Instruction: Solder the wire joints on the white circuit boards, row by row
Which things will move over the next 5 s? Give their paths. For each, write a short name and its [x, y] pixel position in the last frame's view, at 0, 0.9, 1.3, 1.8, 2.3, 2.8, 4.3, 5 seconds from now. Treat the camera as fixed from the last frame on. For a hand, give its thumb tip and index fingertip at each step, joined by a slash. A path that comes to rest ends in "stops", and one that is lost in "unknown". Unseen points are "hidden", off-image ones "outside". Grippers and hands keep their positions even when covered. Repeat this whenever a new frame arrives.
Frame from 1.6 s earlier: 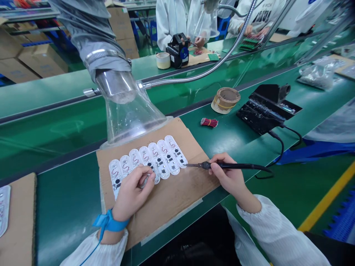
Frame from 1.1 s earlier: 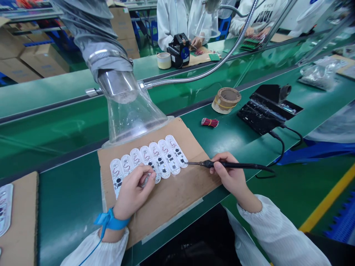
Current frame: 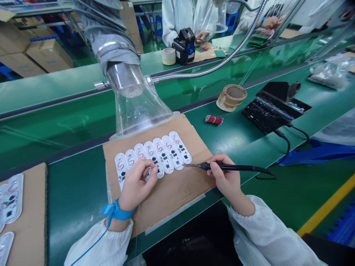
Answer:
black soldering iron: [223, 167] [223, 168] [222, 168] [222, 168] [223, 168] [215, 169] [212, 171] [209, 172]
thin solder wire: [154, 166] [154, 165] [154, 165] [154, 165] [148, 170] [145, 170] [148, 170] [148, 170]
left hand: [153, 167]/[155, 171] [154, 167]/[155, 171] [154, 167]/[155, 171] [153, 167]/[155, 171] [146, 168]/[149, 172] stops
right hand: [211, 160]/[209, 165] [209, 163]/[206, 166] [209, 163]/[207, 165] [207, 165]/[205, 166] [210, 162]/[207, 165] [201, 163]/[199, 167] [197, 165]/[195, 168] [194, 168]/[192, 169]

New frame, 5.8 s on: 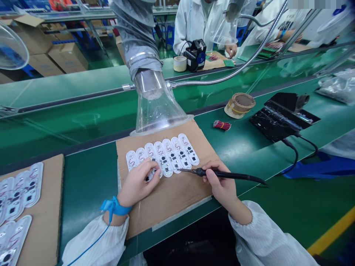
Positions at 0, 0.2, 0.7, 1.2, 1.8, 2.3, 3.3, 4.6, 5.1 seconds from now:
black soldering iron: [219, 174] [213, 175] [213, 173] [209, 174] [209, 174] [207, 175] [203, 177] [196, 174] [196, 174]
thin solder wire: [156, 169] [149, 167] [152, 168] [153, 169] [152, 169] [153, 169] [152, 169] [139, 172] [142, 173]
left hand: [157, 168]/[158, 172] [149, 166]/[151, 170] [152, 167]/[152, 171] [153, 168]/[154, 172] [153, 168]/[153, 172] [152, 168]/[153, 173] [153, 168]/[153, 174] [141, 172]/[141, 176] [144, 172]/[144, 177]
right hand: [206, 168]/[202, 170] [201, 169]/[197, 171] [201, 166]/[199, 170] [197, 168]/[194, 172] [196, 169]/[193, 172] [195, 171]/[192, 173] [191, 173]/[189, 174] [184, 169]/[184, 172] [184, 169]/[183, 172]

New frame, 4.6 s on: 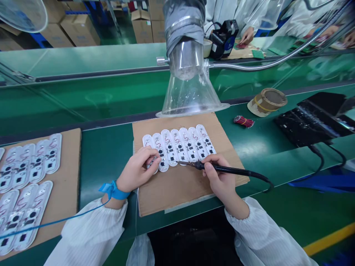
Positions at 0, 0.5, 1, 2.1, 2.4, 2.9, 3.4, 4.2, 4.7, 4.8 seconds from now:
black soldering iron: [217, 168] [217, 168] [217, 169] [214, 170] [213, 170] [215, 170] [213, 171] [205, 180] [204, 177] [207, 176]
thin solder wire: [157, 158] [159, 159] [160, 160] [160, 162] [160, 162] [142, 156] [160, 178] [148, 155] [139, 154] [142, 154]
left hand: [158, 157]/[159, 161] [161, 159]/[161, 164] [161, 159]/[161, 164] [161, 159]/[161, 166] [160, 160]/[161, 165] [143, 148]/[146, 154] [157, 172]/[149, 182] [147, 152]/[141, 156] [141, 150]/[135, 154] [142, 151]/[137, 155]
right hand: [206, 161]/[203, 164] [205, 162]/[202, 164] [204, 162]/[201, 164] [201, 164]/[197, 166] [199, 164]/[196, 166] [202, 164]/[198, 164] [202, 169]/[196, 167] [192, 173]/[191, 179] [191, 175]/[194, 169] [193, 175]/[196, 171]

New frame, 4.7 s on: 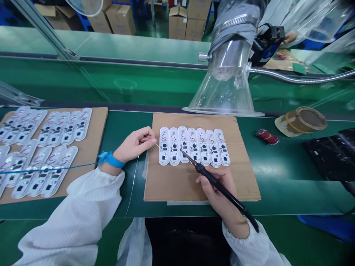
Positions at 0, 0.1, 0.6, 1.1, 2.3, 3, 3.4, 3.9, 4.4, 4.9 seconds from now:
black soldering iron: [215, 183] [218, 182] [216, 184] [216, 184] [214, 184] [213, 185] [209, 183] [204, 184] [203, 183] [201, 185]
right hand: [200, 177]/[206, 171] [203, 177]/[207, 174] [202, 177]/[204, 176] [202, 177]/[205, 176] [199, 177]/[201, 175] [199, 177]/[201, 175] [194, 175]/[196, 173] [190, 176]/[192, 175] [189, 176]/[190, 174] [187, 177]/[188, 175]

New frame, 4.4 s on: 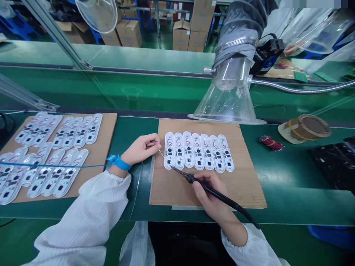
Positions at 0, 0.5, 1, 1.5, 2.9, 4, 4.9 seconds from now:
black soldering iron: [207, 188] [205, 190] [206, 190] [206, 189] [218, 189] [238, 182] [290, 205]
thin solder wire: [160, 151] [160, 152] [160, 152] [160, 152] [164, 149] [159, 135] hidden
brown cardboard sheet: [204, 162] [204, 162] [204, 162] [204, 162] [204, 162] [204, 162] [206, 173]
left hand: [162, 146]/[155, 148] [162, 148]/[156, 149] [162, 148]/[156, 149] [162, 148]/[156, 149] [167, 147]/[162, 152] [158, 137]/[157, 136] [151, 145]/[153, 149]
right hand: [193, 181]/[194, 179] [191, 182]/[192, 180] [192, 181]/[193, 180] [192, 181]/[192, 179] [204, 180]/[204, 180] [227, 173]/[226, 171] [263, 190]/[268, 182]

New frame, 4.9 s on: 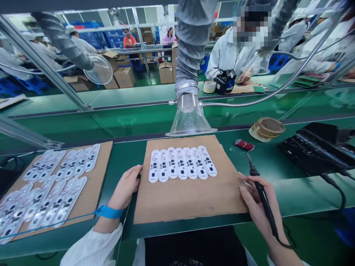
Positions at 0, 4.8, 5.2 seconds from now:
black soldering iron: [262, 194] [350, 136] [350, 136]
brown cardboard sheet: [187, 177] [185, 170] [185, 170]
row of white oval circuit boards: [182, 163] [140, 116] [140, 116]

